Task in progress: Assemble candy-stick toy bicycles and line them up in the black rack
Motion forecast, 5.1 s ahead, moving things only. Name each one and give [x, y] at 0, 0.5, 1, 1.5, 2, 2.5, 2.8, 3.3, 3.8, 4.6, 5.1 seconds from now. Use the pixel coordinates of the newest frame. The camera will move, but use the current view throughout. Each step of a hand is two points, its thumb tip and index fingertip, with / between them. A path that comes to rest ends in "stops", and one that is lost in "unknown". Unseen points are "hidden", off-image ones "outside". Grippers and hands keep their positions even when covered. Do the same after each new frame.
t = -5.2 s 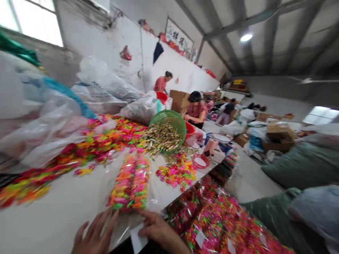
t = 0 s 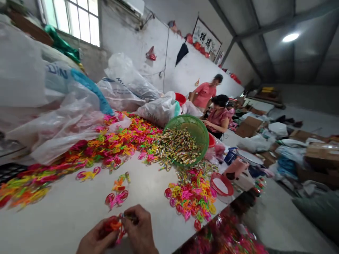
orange toy bicycle with red and yellow wheels: [114, 226] [107, 246] [100, 252] [33, 227] [33, 227] [33, 227] [33, 227] [33, 227] [33, 227] hidden hidden
pink toy bicycle with red wheels: [117, 198] [117, 198] [117, 198] [117, 198] [109, 217] [109, 231] [106, 232] [95, 235] [47, 217] stops
orange toy bicycle with red and green wheels: [119, 184] [119, 184] [119, 184] [119, 184] [119, 184] [119, 184] [119, 184] [119, 184] [117, 187] [104, 195] [95, 201]
pink toy bicycle with red and yellow wheels: hidden hidden hidden hidden hidden hidden hidden hidden [141, 162] [133, 189] [132, 188]
wrapped candy stick: [125, 217] [126, 228] [119, 242] [86, 236] [53, 231] [53, 231] [53, 231] [53, 231] hidden hidden hidden
wrapped candy stick: [128, 178] [128, 178] [128, 178] [128, 178] [121, 215] [120, 225] [116, 228] [106, 230] [33, 244] stops
wrapped candy stick: hidden hidden hidden hidden hidden hidden hidden hidden hidden [143, 191] [132, 203]
left hand: [122, 233]/[120, 228] [116, 236]/[115, 224] [113, 246]/[114, 235] [91, 215]/[97, 202] [109, 215]/[111, 219] [110, 230]/[112, 228] [107, 230]/[107, 232] [96, 229]/[96, 231] [108, 196]/[116, 187] [105, 209]/[115, 198] [94, 215]/[106, 197]
right hand: [121, 222]/[120, 220] [130, 221]/[130, 222] [121, 232]/[121, 238] [128, 178]/[130, 177] [126, 208]/[124, 210] [123, 219]/[120, 224] [118, 220]/[116, 224] [105, 222]/[103, 227] [147, 166]/[146, 161] [140, 192]/[142, 188] [139, 188]/[141, 187]

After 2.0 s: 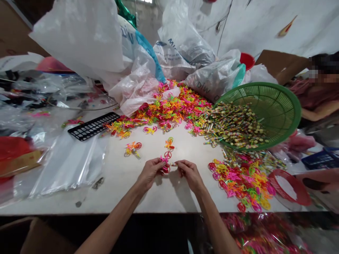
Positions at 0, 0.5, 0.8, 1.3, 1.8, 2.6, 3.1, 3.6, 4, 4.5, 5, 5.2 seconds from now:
pink toy bicycle with red wheels: [166, 162] [167, 171] [165, 171] [158, 169] [133, 146] stops
orange toy bicycle with red and green wheels: [169, 144] [169, 144] [169, 144] [169, 144] [170, 144] [162, 146] [157, 148] [165, 168] [165, 174] [166, 177] [160, 169] [162, 171]
pink toy bicycle with red and yellow wheels: hidden hidden hidden hidden [190, 130] [183, 150] stops
wrapped candy stick: [174, 164] [174, 171] [171, 172] [163, 169] [129, 157] stops
wrapped candy stick: hidden hidden hidden hidden hidden [189, 155] [181, 160] [171, 166] [171, 171] [171, 175] [168, 167] [168, 169]
left hand: [167, 161]/[168, 164] [170, 172]/[169, 170] [167, 171]/[167, 171] [160, 166]/[159, 167] [164, 148]/[169, 143] [163, 156]/[169, 151] [156, 157]/[163, 148] [167, 169]/[168, 163] [167, 174]/[167, 168] [167, 176]/[167, 171] [161, 168]/[161, 162] [164, 169]/[164, 163]
right hand: [179, 162]/[177, 163] [177, 169]/[175, 170] [174, 167]/[172, 170] [165, 164]/[163, 167] [194, 135]/[194, 130] [188, 155]/[188, 152] [186, 151]/[188, 151] [175, 165]/[177, 161] [175, 170]/[176, 169] [173, 170]/[173, 173] [170, 163]/[170, 168] [172, 164]/[172, 169]

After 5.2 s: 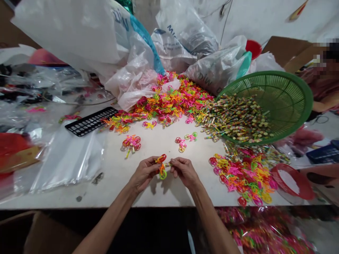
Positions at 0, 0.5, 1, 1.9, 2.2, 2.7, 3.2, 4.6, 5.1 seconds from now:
orange toy bicycle with red and green wheels: [162, 167] [155, 167] [135, 146] stops
pink toy bicycle with red and yellow wheels: [181, 144] [181, 144] [181, 144] [170, 163] [171, 167] [168, 167] [155, 152] stops
pink toy bicycle with green wheels: [191, 137] [191, 137] [191, 137] [191, 137] [191, 137] [191, 137] [191, 137] [175, 165] [171, 162]
wrapped candy stick: [167, 164] [161, 165] [145, 146] [145, 146] [145, 146] [145, 146] [145, 146] hidden hidden
wrapped candy stick: hidden hidden hidden [179, 164] [180, 167] [174, 167] [160, 156] stops
left hand: [163, 165]/[164, 159] [159, 164]/[159, 159] [166, 146]/[173, 141] [172, 163]/[169, 162] [174, 169]/[170, 164] [171, 169]/[167, 166] [188, 139]/[192, 134] [178, 164]/[177, 161] [173, 161]/[170, 161]
right hand: [172, 160]/[172, 165] [164, 161]/[162, 166] [210, 138]/[206, 137] [184, 161]/[183, 160] [183, 162]/[182, 164] [175, 163]/[174, 166] [216, 138]/[216, 137] [185, 159]/[186, 161] [178, 159]/[179, 161]

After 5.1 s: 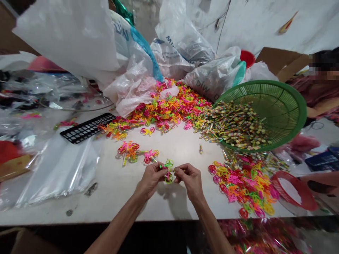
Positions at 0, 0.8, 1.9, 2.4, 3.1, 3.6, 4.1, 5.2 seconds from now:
pink toy bicycle with green wheels: [168, 171] [147, 141] [151, 148] [151, 148] [151, 148] [151, 148] [151, 148] hidden
yellow toy bicycle with purple wheels: [147, 131] hidden [171, 166] [170, 174] [161, 169] [155, 162] stops
pink toy bicycle with reddish wheels: hidden hidden hidden hidden hidden hidden [167, 133] [139, 133]
wrapped candy stick: [173, 171] [155, 145] [170, 150] stops
wrapped candy stick: [201, 149] [191, 158] [176, 166] [175, 173] [168, 171] hidden hidden hidden
left hand: [170, 170]/[168, 170] [152, 138]/[149, 135] [176, 174]/[179, 168] [171, 174]/[171, 173] [163, 169]/[162, 169] [167, 131]/[170, 126] [166, 133]/[169, 129] [155, 137]/[158, 136]
right hand: [176, 168]/[177, 170] [192, 159]/[192, 159] [175, 164]/[176, 162] [178, 169]/[177, 172] [171, 169]/[170, 165] [207, 137]/[204, 136] unknown

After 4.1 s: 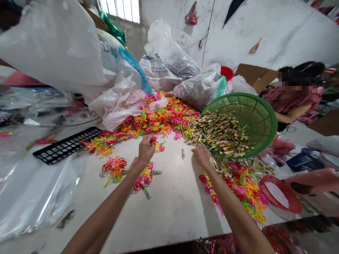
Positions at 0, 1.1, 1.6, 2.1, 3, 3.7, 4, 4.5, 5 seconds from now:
pink toy bicycle with reddish wheels: [157, 145] [126, 147] stops
orange toy bicycle with green and yellow wheels: hidden hidden hidden hidden [174, 197] [168, 201] [166, 204] [153, 202] [149, 194]
wrapped candy stick: hidden [172, 173] [177, 172] [179, 172] [186, 184] [179, 196] [178, 197] [170, 197] [166, 192]
left hand: [154, 145]/[157, 141] [144, 150]/[147, 149] [161, 139]/[162, 131] [166, 134]/[164, 134] [173, 196]/[168, 185] [168, 201]/[166, 197] [167, 202]/[164, 198] [156, 197]/[152, 194] [155, 191]/[149, 188]

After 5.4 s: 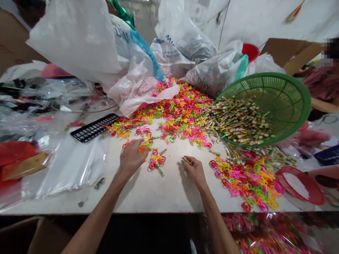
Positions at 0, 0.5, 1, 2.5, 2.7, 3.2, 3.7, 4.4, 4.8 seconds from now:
green toy bicycle with red wheels: hidden [173, 137] [177, 166] [180, 173] [177, 175] hidden hidden hidden hidden
pink toy bicycle with green and red wheels: hidden hidden hidden hidden hidden hidden [197, 139] [187, 170] [186, 176]
wrapped candy stick: [187, 161] [196, 161] [184, 170] [186, 173] [182, 176] hidden hidden hidden hidden
wrapped candy stick: hidden hidden hidden hidden hidden hidden [209, 165] [194, 169] [192, 176]
left hand: [153, 149]/[151, 142] [179, 140]/[178, 141] [178, 165]/[177, 166] [182, 174]/[183, 176] [182, 175]/[181, 177] [155, 144]/[154, 137] [197, 146]/[198, 146] [188, 169]/[187, 169] [188, 175]/[187, 174]
right hand: [181, 160]/[180, 158] [192, 157]/[191, 159] [186, 166]/[184, 168] [186, 167]/[186, 174] [183, 169]/[184, 176] [216, 151]/[212, 150] [200, 165]/[201, 163] [198, 167]/[198, 166] [196, 173]/[195, 171]

